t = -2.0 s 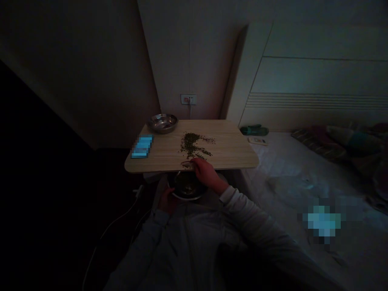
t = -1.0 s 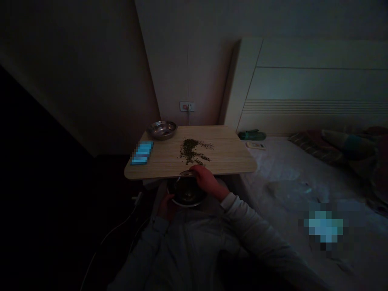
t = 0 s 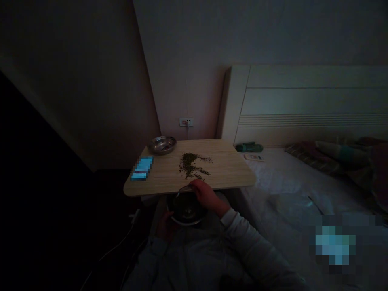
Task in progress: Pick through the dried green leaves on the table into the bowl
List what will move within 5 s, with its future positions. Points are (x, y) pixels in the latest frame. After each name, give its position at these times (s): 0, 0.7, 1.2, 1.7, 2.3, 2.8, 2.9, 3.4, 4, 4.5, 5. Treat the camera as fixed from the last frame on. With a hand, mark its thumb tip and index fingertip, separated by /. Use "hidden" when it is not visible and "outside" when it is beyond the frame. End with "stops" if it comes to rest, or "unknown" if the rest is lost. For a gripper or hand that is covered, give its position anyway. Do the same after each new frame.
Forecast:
small clear plastic scraper: (185, 190) (186, 190) (205, 178) (200, 176) (200, 169) (197, 170) (196, 171) (193, 175) stops
right hand: (195, 189)/(187, 187) (195, 190)/(187, 188) (212, 181)/(206, 178) (208, 181)/(201, 176) (206, 170)/(201, 167) (204, 172)/(198, 169) (202, 174)/(195, 170) (198, 177)/(193, 175) stops

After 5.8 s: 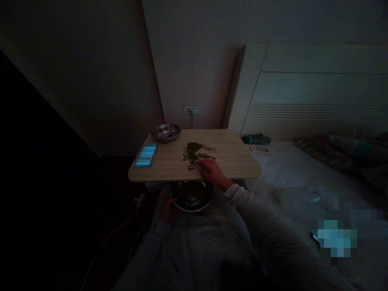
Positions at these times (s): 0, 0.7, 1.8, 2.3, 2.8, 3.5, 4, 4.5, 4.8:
small clear plastic scraper: (195, 164) (194, 164) (196, 167) (196, 168) (194, 170) (191, 170) (189, 170) (189, 172) (188, 173)

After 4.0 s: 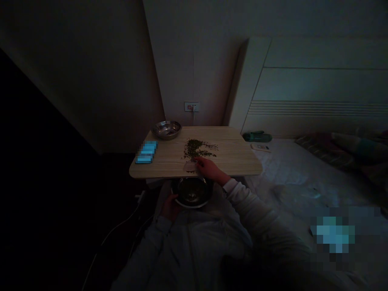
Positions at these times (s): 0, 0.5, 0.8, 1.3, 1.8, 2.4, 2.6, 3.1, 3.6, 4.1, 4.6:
small clear plastic scraper: (190, 167) (190, 169) (189, 170) (187, 173) (206, 155) (205, 158) (205, 158) (205, 160) (204, 162) (202, 163) (201, 164)
right hand: (198, 165)/(191, 160) (197, 168)/(191, 162) (197, 169)/(191, 163) (196, 172)/(190, 167) (212, 159)/(208, 152) (211, 162)/(206, 156) (211, 161)/(206, 156) (211, 161)/(205, 157) (210, 163)/(204, 158) stops

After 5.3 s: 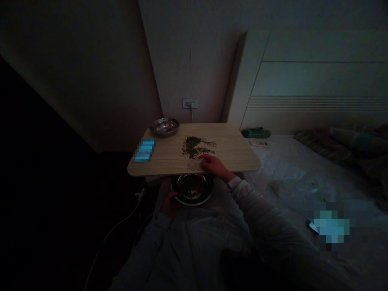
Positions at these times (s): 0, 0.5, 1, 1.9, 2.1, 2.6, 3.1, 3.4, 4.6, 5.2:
small clear plastic scraper: (195, 163) (200, 162) (199, 163) (208, 154) (204, 154) (202, 160) (194, 166) (189, 162) (220, 149) (218, 146)
right hand: (202, 164)/(197, 159) (206, 162)/(200, 157) (206, 164)/(201, 158) (214, 157)/(211, 151) (210, 158)/(206, 153) (208, 161)/(203, 156) (201, 168)/(196, 162) (194, 165)/(192, 159) (228, 150)/(223, 147) (226, 147)/(222, 145)

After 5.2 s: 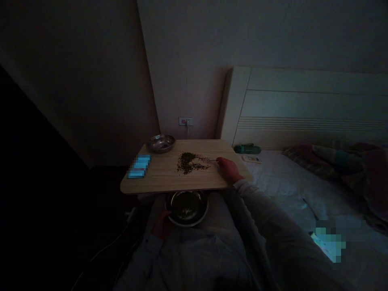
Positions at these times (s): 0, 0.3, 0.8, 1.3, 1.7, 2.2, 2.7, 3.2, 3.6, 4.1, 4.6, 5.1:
steel bowl with dark green contents: (187, 209) (187, 208) (188, 209) (187, 209) (187, 209) (188, 209) (188, 208) (188, 208) (199, 204) (206, 205) (204, 205) (201, 206)
small clear plastic scraper: (212, 162) (213, 162) (211, 166) (200, 166) (199, 168) (206, 167) (201, 166) (202, 171) (202, 171) (204, 175) (205, 178) (201, 180)
left hand: (173, 211)/(173, 203) (174, 211)/(174, 202) (173, 211)/(173, 204) (173, 211)/(174, 205) (173, 211)/(173, 203) (173, 211)/(174, 203) (174, 211)/(173, 204) (174, 211)/(173, 204) (184, 207)/(184, 203) (191, 205)/(190, 201) (188, 207)/(189, 201) (186, 207)/(186, 203)
right hand: (219, 164)/(216, 161) (220, 163)/(217, 160) (216, 167)/(216, 166) (203, 170)/(205, 169) (203, 169)/(202, 167) (212, 168)/(210, 166) (207, 167)/(205, 164) (209, 171)/(206, 169) (209, 172)/(207, 170) (210, 175)/(208, 172) (211, 178)/(211, 177) (207, 180)/(207, 179)

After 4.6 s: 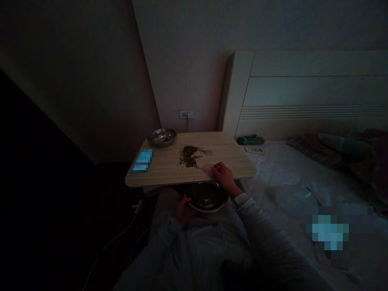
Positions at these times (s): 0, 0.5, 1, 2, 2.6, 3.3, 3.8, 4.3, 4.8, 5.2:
steel bowl with dark green contents: (207, 196) (205, 197) (198, 197) (194, 197) (193, 196) (194, 196) (194, 195) (194, 196) (191, 195) (191, 195)
small clear plastic scraper: (207, 170) (204, 172) (197, 175) (195, 158) (193, 160) (194, 160) (195, 160) (195, 159) (195, 160) (192, 162)
left hand: (192, 199)/(192, 192) (190, 199)/(190, 194) (184, 200)/(184, 195) (180, 201)/(181, 195) (180, 200)/(180, 195) (180, 200)/(180, 196) (180, 200)/(181, 193) (179, 200)/(180, 195) stops
right hand: (214, 169)/(213, 169) (210, 172)/(209, 171) (203, 175)/(201, 172) (199, 158)/(197, 156) (198, 161)/(195, 160) (200, 161)/(197, 160) (200, 161)/(197, 160) (200, 160)/(197, 160) (199, 161)/(196, 160) (197, 163)/(196, 161)

